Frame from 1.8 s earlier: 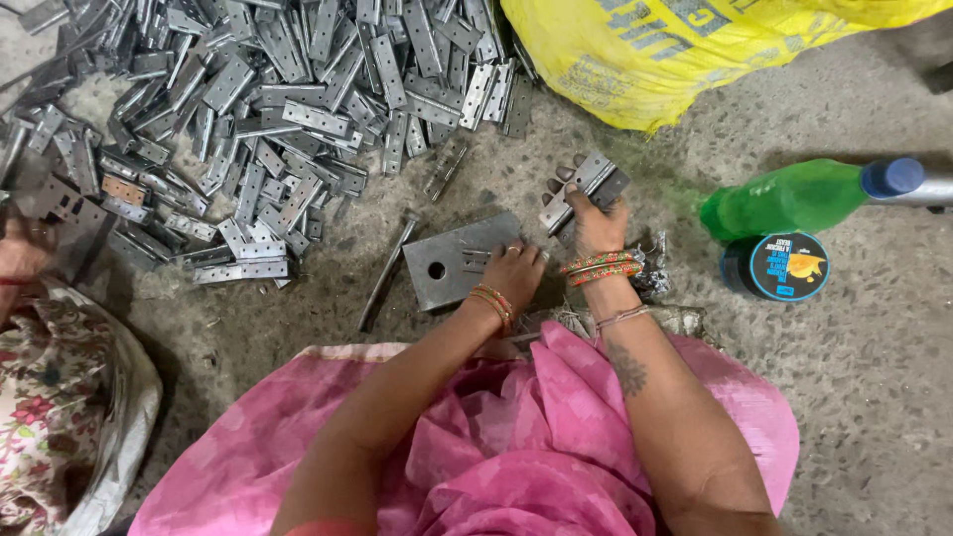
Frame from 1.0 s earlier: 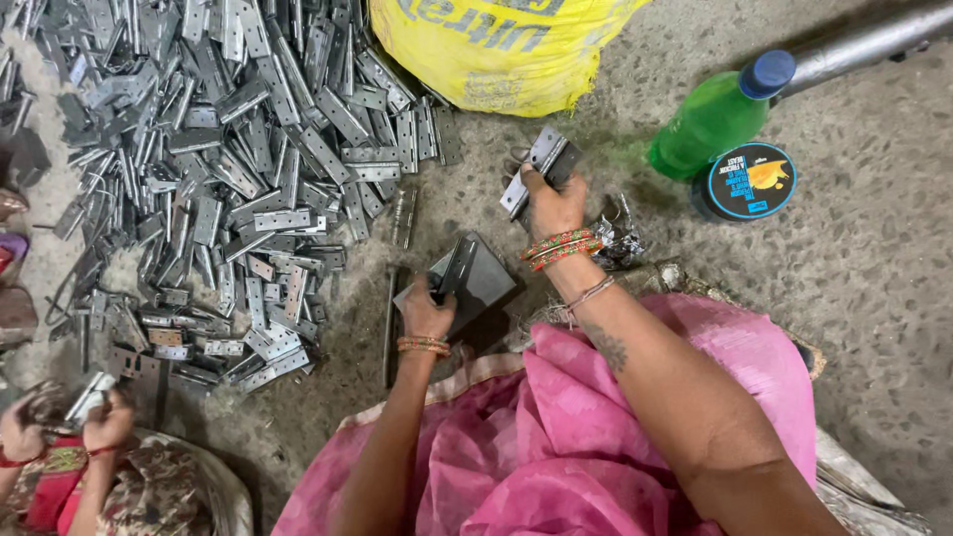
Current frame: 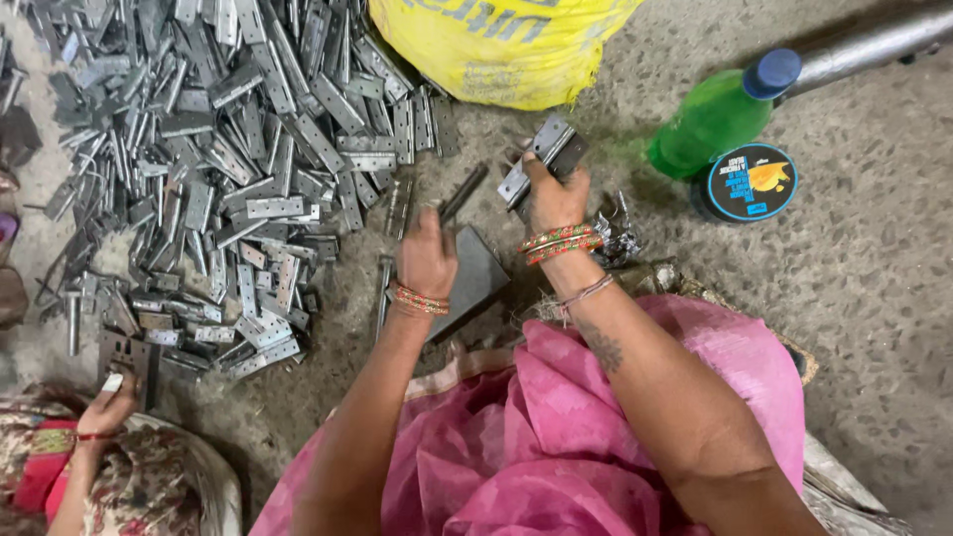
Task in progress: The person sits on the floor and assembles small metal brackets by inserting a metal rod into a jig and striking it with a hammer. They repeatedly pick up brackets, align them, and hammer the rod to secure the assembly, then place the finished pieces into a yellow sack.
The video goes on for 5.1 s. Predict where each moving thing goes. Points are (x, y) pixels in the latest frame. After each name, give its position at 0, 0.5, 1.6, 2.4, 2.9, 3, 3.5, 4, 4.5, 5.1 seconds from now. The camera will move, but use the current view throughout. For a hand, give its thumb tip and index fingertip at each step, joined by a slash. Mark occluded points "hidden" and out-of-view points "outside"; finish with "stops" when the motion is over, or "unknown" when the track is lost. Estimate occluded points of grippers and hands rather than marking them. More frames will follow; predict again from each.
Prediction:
long steel bolt used as hammer: (383, 298) (383, 298) (383, 298) (383, 298) (383, 298) (383, 298) (383, 298) (398, 288) (395, 286) (473, 134)
bunch of steel hinges: (541, 161) (519, 173) (453, 262) (456, 259) (460, 248) (466, 256) (476, 254) (514, 213) (505, 227) (505, 227)
folded steel hinge: (460, 195) (460, 230) (441, 266) (444, 249) (446, 262) (443, 253) (462, 244) (521, 214) (501, 230) (498, 232)
left hand: (445, 232)/(436, 226) (451, 265)/(444, 248) (459, 275)/(446, 266) (465, 264)/(456, 251) (470, 250)/(452, 243) (455, 261)/(462, 253) (482, 253)/(477, 248) (403, 322)/(389, 311) (405, 321)/(392, 309) (459, 210)/(447, 183)
right hand: (527, 157)/(529, 141) (512, 164)/(519, 154) (459, 236)/(461, 226) (468, 224)/(472, 213) (471, 221)/(481, 204) (472, 231)/(489, 217) (474, 243)/(487, 234) (522, 218)/(562, 182) (509, 229)/(536, 197) (499, 238)/(538, 230)

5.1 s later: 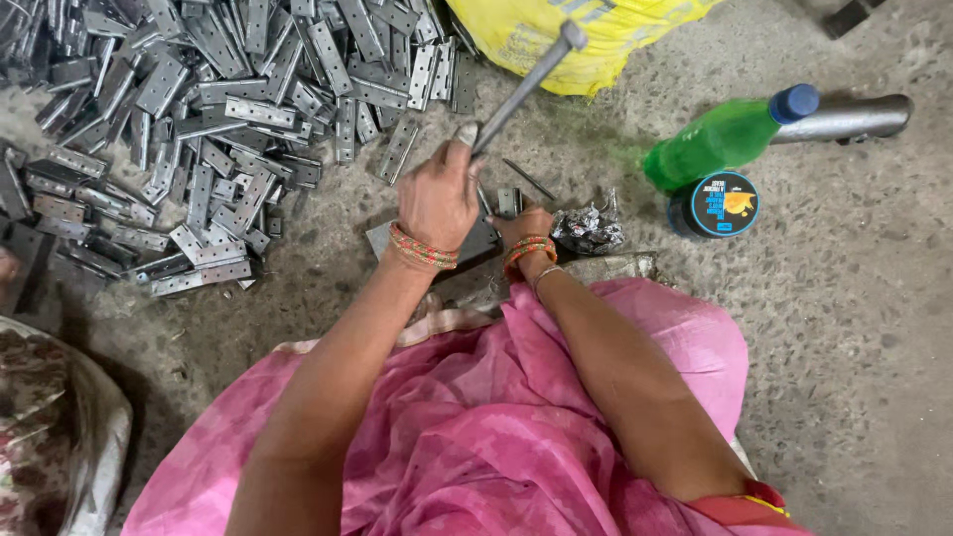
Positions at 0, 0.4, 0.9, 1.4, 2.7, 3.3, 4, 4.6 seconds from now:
long steel bolt used as hammer: (521, 92) (465, 138) (459, 201) (577, 53) (374, 199) (423, 222) (66, 357) (403, 186)
bunch of steel hinges: (509, 201) (509, 201) (509, 201) hidden (479, 190) (607, 142) (625, 157) (607, 161)
folded steel hinge: (485, 205) (479, 208) (481, 220) hidden (444, 216) stops
left hand: (468, 169)/(463, 139) (427, 176)/(423, 173) (421, 232)/(431, 206) (515, 129)/(515, 97) (374, 240)/(369, 238) (419, 254)/(398, 238) (203, 282)/(231, 228) (396, 221)/(385, 229)
right hand: (478, 214)/(515, 216) (472, 210)/(504, 197) (478, 216)/(510, 206) (472, 212)/(501, 200) (460, 189)/(479, 166) (595, 104)/(604, 103) (612, 138)/(615, 134) (604, 122)/(614, 122)

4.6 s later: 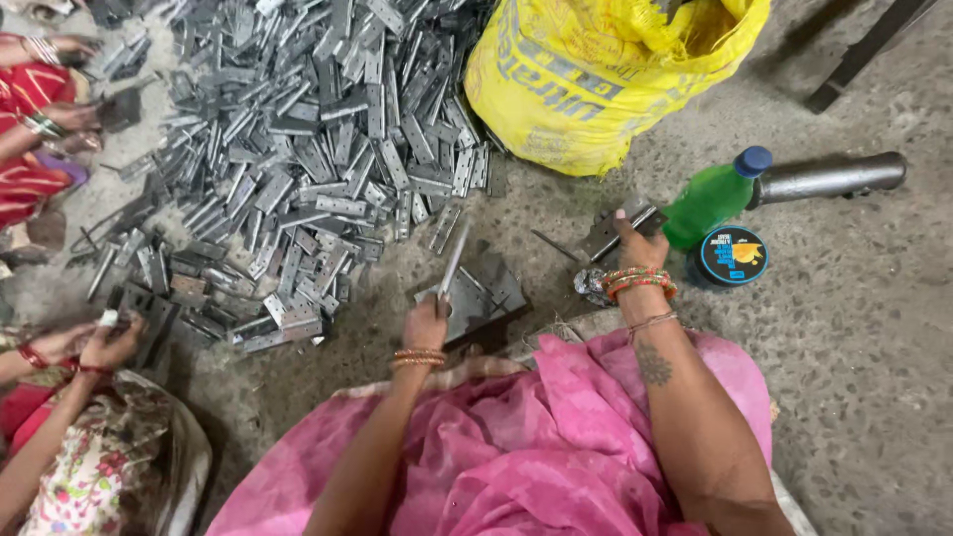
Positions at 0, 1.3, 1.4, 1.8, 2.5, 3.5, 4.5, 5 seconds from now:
long steel bolt used as hammer: (451, 265) (384, 324) stops
bunch of steel hinges: (621, 231) (621, 246) (619, 248) (611, 243) (612, 246) (587, 226) (635, 226) (627, 220)
folded steel hinge: (475, 287) (463, 321) (463, 323) (444, 312) (416, 309) (441, 288) (447, 283) hidden
folded steel hinge: (442, 229) (442, 229) (442, 229) (442, 229) (442, 229) (442, 229) (459, 233) (462, 214)
left hand: (445, 294)/(436, 302) (472, 342)/(463, 312) (475, 344)/(461, 312) (429, 320)/(428, 308) (420, 325)/(414, 345) (456, 272)/(443, 274) (465, 244)/(451, 238) (459, 237)/(454, 222)
right hand: (619, 201)/(629, 201) (623, 219)/(629, 216) (621, 221)/(630, 218) (610, 214)/(616, 215) (606, 220)/(614, 216) (581, 207)/(585, 201) (631, 203)/(635, 195) (626, 201)/(631, 193)

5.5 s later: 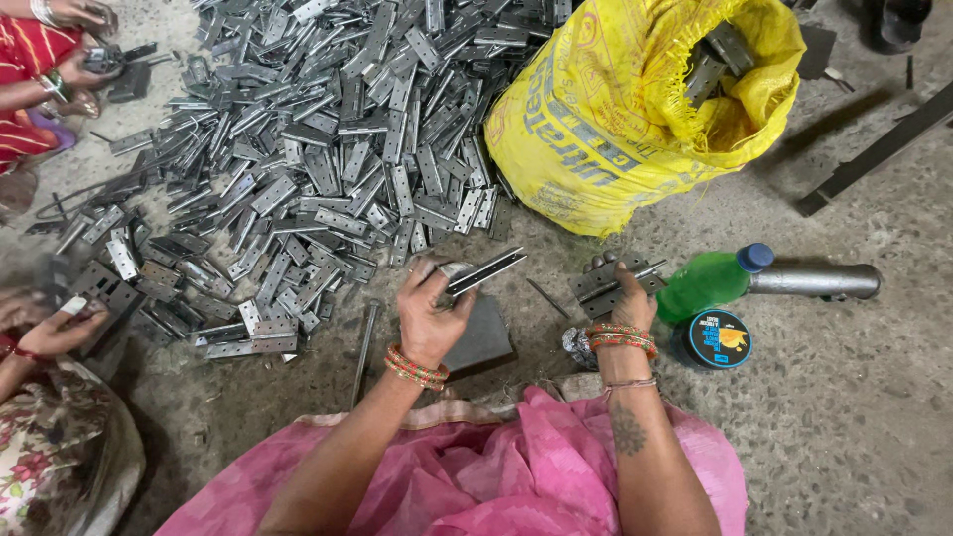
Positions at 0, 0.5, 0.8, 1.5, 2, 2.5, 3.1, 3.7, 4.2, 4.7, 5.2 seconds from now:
bunch of steel hinges: (616, 283) (611, 287) (609, 289) (571, 298) (536, 309) (519, 305) (518, 309) (538, 315) (586, 293) (600, 284) (635, 308)
folded steel hinge: (484, 272) (479, 278) (480, 280) (446, 310) (492, 287) (492, 303) (495, 307) (468, 324) (474, 320) (468, 315) (468, 315)
left hand: (468, 288)/(463, 273) (461, 292)/(457, 282) (462, 294)/(456, 279) (451, 329)/(431, 310) (492, 305)/(474, 297) (481, 318)/(471, 315) (474, 343)/(475, 327) (472, 348)/(464, 322) (446, 316)/(469, 296) (369, 369)/(355, 372) (368, 354)/(354, 344)
right hand: (619, 266)/(622, 261) (615, 265)/(616, 262) (613, 268)/(615, 265) (566, 275)/(566, 273) (515, 288)/(521, 289) (495, 302)/(504, 295) (494, 311)/(497, 299) (520, 310)/(545, 307) (572, 283)/(581, 273) (588, 269)/(606, 260) (626, 290)/(635, 278)

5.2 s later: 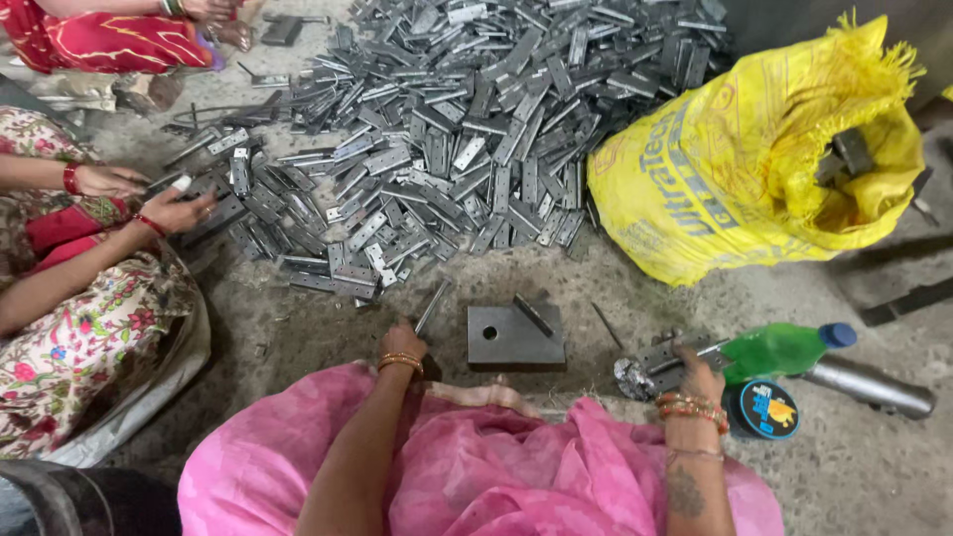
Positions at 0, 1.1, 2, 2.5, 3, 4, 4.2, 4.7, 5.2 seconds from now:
long steel bolt used as hammer: (430, 311) (534, 315) (511, 299) (522, 289) (510, 330) (445, 306) (434, 318) stops
bunch of steel hinges: (682, 365) (642, 367) (622, 365) (624, 366) (629, 367) (629, 360) (629, 358) (640, 351) (781, 431)
folded steel hinge: (533, 316) (533, 316) (533, 316) (533, 316) (533, 316) (533, 316) (540, 327) (541, 348) (850, 225)
left hand: (416, 332)/(405, 319) (510, 339)/(499, 333) (481, 319)/(470, 303) (484, 307)/(476, 306) (482, 342)/(475, 327) (452, 331)/(435, 315) (512, 339)/(501, 316) (511, 349)/(506, 334) (774, 216)/(776, 203)
right hand: (679, 346)/(688, 338) (645, 341)/(660, 360) (620, 344)/(627, 342) (626, 342)/(634, 341) (630, 350)/(640, 347) (632, 339)/(639, 338) (634, 336)/(639, 336) (656, 333)/(660, 334) (806, 423)/(803, 412)

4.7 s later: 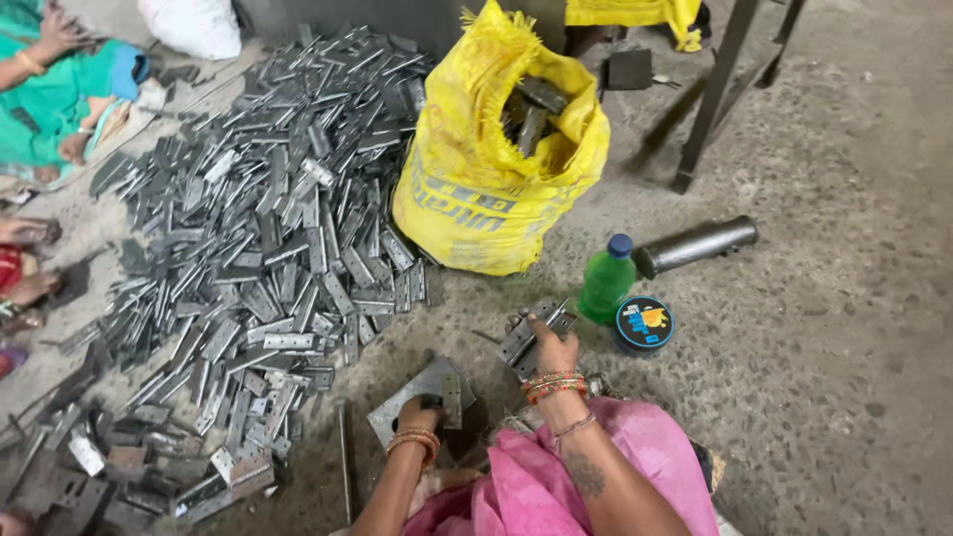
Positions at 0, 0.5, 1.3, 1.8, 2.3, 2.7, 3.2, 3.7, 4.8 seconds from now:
bunch of steel hinges: (535, 338) (667, 328) (634, 348) (627, 361) (627, 355) (592, 340) (569, 323) (569, 331) (550, 346)
folded steel hinge: (450, 400) (566, 154) hidden hidden hidden hidden hidden hidden hidden
left hand: (447, 409)/(438, 398) (536, 172)/(533, 159) (535, 126)/(534, 111) (569, 122)/(584, 100) (556, 132)/(558, 132) (488, 342)/(502, 311) (467, 485)/(466, 456) (518, 497)/(520, 480) (376, 359)/(358, 349)
right hand: (535, 314)/(540, 312) (676, 309)/(672, 300) (639, 328)/(636, 323) (634, 335)/(632, 327) (632, 332)/(630, 321) (590, 319)/(594, 308) (568, 304)/(572, 297) (564, 304)/(569, 295) (538, 328)/(542, 319)

